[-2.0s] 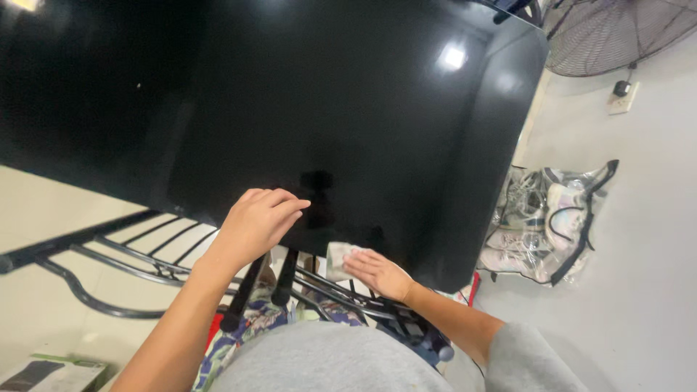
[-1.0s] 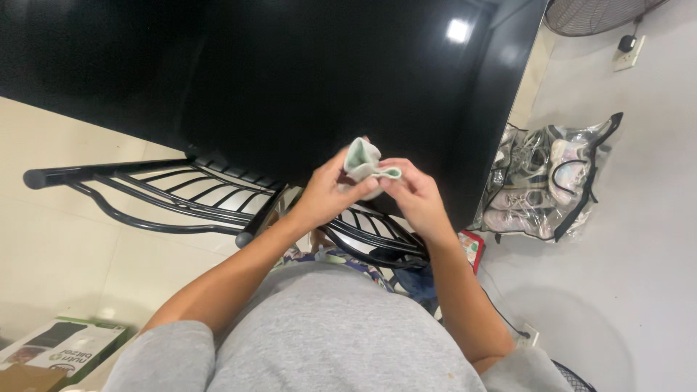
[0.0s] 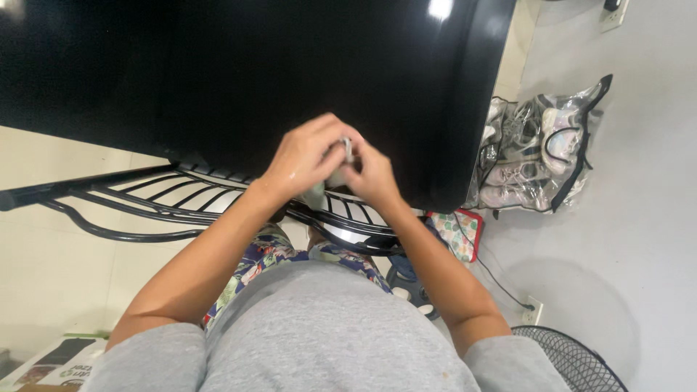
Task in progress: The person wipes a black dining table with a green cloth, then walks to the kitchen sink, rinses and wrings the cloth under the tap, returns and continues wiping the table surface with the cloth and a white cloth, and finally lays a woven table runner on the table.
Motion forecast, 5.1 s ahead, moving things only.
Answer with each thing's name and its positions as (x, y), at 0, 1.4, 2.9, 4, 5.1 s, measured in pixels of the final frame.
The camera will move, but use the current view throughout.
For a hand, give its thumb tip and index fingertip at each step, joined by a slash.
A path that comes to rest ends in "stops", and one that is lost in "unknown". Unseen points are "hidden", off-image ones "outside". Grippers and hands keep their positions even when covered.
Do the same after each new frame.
light green cloth: (332, 174) (357, 182) (397, 165) (498, 12) (464, 32)
left hand: (341, 144)/(353, 137) (320, 135)/(325, 123) (371, 101)/(377, 95) (364, 97)/(371, 92) (362, 96)/(369, 91)
right hand: (340, 163)/(345, 146) (347, 214)/(329, 198) (384, 190)/(377, 163) outside (444, 59)/(438, 31)

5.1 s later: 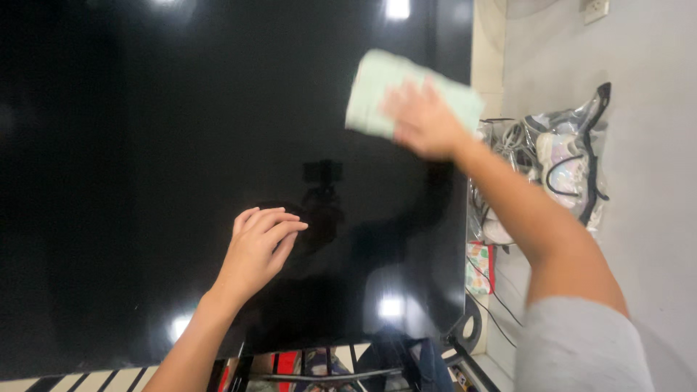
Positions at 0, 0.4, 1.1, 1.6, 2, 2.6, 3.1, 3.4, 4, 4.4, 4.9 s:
light green cloth: (412, 100) (454, 23) (378, 303) (386, 92) (290, 0) (223, 317) (207, 26) outside (176, 314) (232, 60) (104, 112)
left hand: (294, 238)/(301, 228) (281, 227)/(289, 217) (294, 240)/(301, 230) (284, 234)/(291, 226) (237, 213)/(243, 204) (161, 262)/(166, 253) (55, 289)/(62, 278) (42, 267)/(49, 255) outside (36, 302)/(43, 287) (24, 317)/(28, 297)
right hand: (396, 136)/(380, 106) outside (371, 333)/(350, 311) (370, 129)/(353, 99) (252, 13)/outside (219, 352)/(185, 348) (187, 50)/(163, 12) outside (177, 349)/(138, 335) (226, 91)/(205, 56) (104, 156)/(75, 115)

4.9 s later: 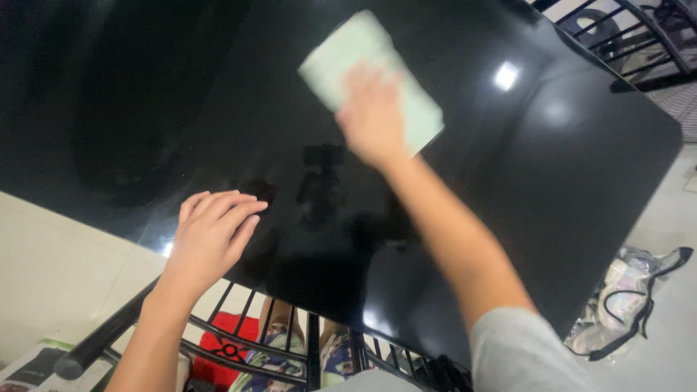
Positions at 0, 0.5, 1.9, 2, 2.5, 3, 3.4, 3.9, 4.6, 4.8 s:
light green cloth: (371, 87) (329, 294) (457, 40) (399, 55) (296, 251) outside (295, 10) (212, 212) (229, 152) (231, 110)
left hand: (253, 223)/(259, 208) (288, 282)/(290, 269) (282, 225)/(287, 208) (282, 226)/(287, 209) (258, 241)/(262, 221) (255, 203)/(261, 189) (242, 188)/(247, 173) (212, 199)/(218, 181) (147, 257)/(147, 235) (115, 248)/(118, 227)
right hand: (342, 117)/(350, 77) (332, 278)/(318, 257) (421, 17)/outside (367, 61)/(379, 12) (269, 287)/(244, 266) outside (255, 18)/outside (195, 246)/(179, 215) (209, 183)/(185, 144) (202, 132)/(181, 87)

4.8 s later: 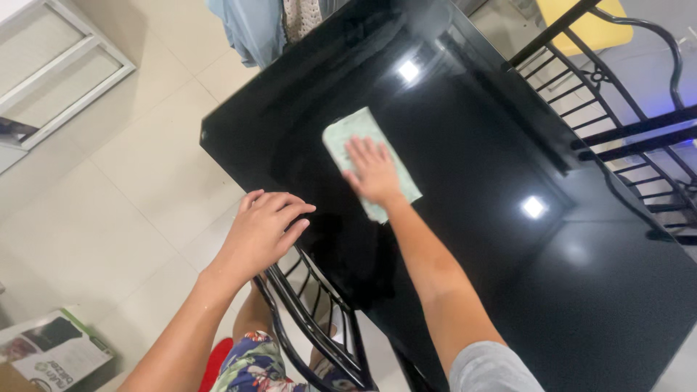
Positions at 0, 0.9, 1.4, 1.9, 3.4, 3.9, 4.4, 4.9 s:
light green cloth: (370, 163) (298, 206) (463, 60) (392, 17) (200, 127) (236, 141) stops
cream and gray woven table runner: (302, 19) (302, 19) (302, 19) (302, 19) (302, 19) outside outside (257, 76)
left hand: (303, 224)/(309, 211) (261, 170)/(271, 164) (282, 177)/(291, 170) (258, 184)/(268, 173) (210, 143)/(225, 137) (246, 162)/(259, 139) (240, 21)/outside (260, 2)/(270, 29)
right hand: (343, 171)/(345, 139) (273, 230)/(257, 206) (440, 63)/(450, 42) (354, 21)/outside (261, 76)/(271, 60) outside outside (279, 45)/(305, 12)

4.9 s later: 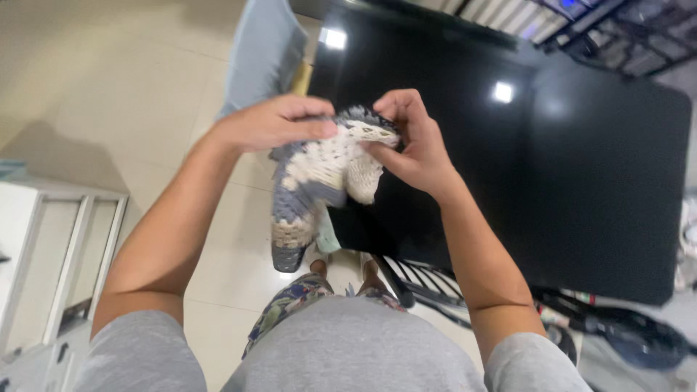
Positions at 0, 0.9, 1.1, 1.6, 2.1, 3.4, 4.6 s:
cream and gray woven table runner: (325, 169) (478, 195) (504, 210) (538, 206) (557, 206) (517, 160) (515, 160)
left hand: (335, 132)/(337, 139) (399, 168)/(406, 148) (399, 183)/(401, 162) (448, 157)/(444, 150) (465, 167)/(468, 157) (372, 114)/(366, 114) (451, 175)/(439, 131)
right hand: (361, 150)/(366, 117) (549, 240)/(552, 219) (601, 234)/(612, 217) (627, 245)/(635, 232) (658, 239)/(684, 235) (533, 204)/(536, 196) (526, 185)/(554, 163)

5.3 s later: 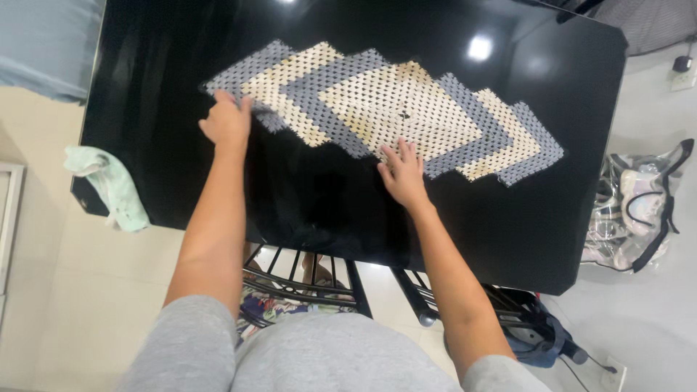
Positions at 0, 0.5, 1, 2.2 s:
cream and gray woven table runner: (399, 114) (397, 115) (399, 120) (397, 129)
left hand: (255, 92)/(231, 93) (247, 89)/(247, 82) (297, 142)/(298, 108) (274, 246)/(287, 219)
right hand: (376, 163)/(380, 141) (395, 190)/(396, 170) (381, 234)/(383, 211) (362, 275)/(382, 247)

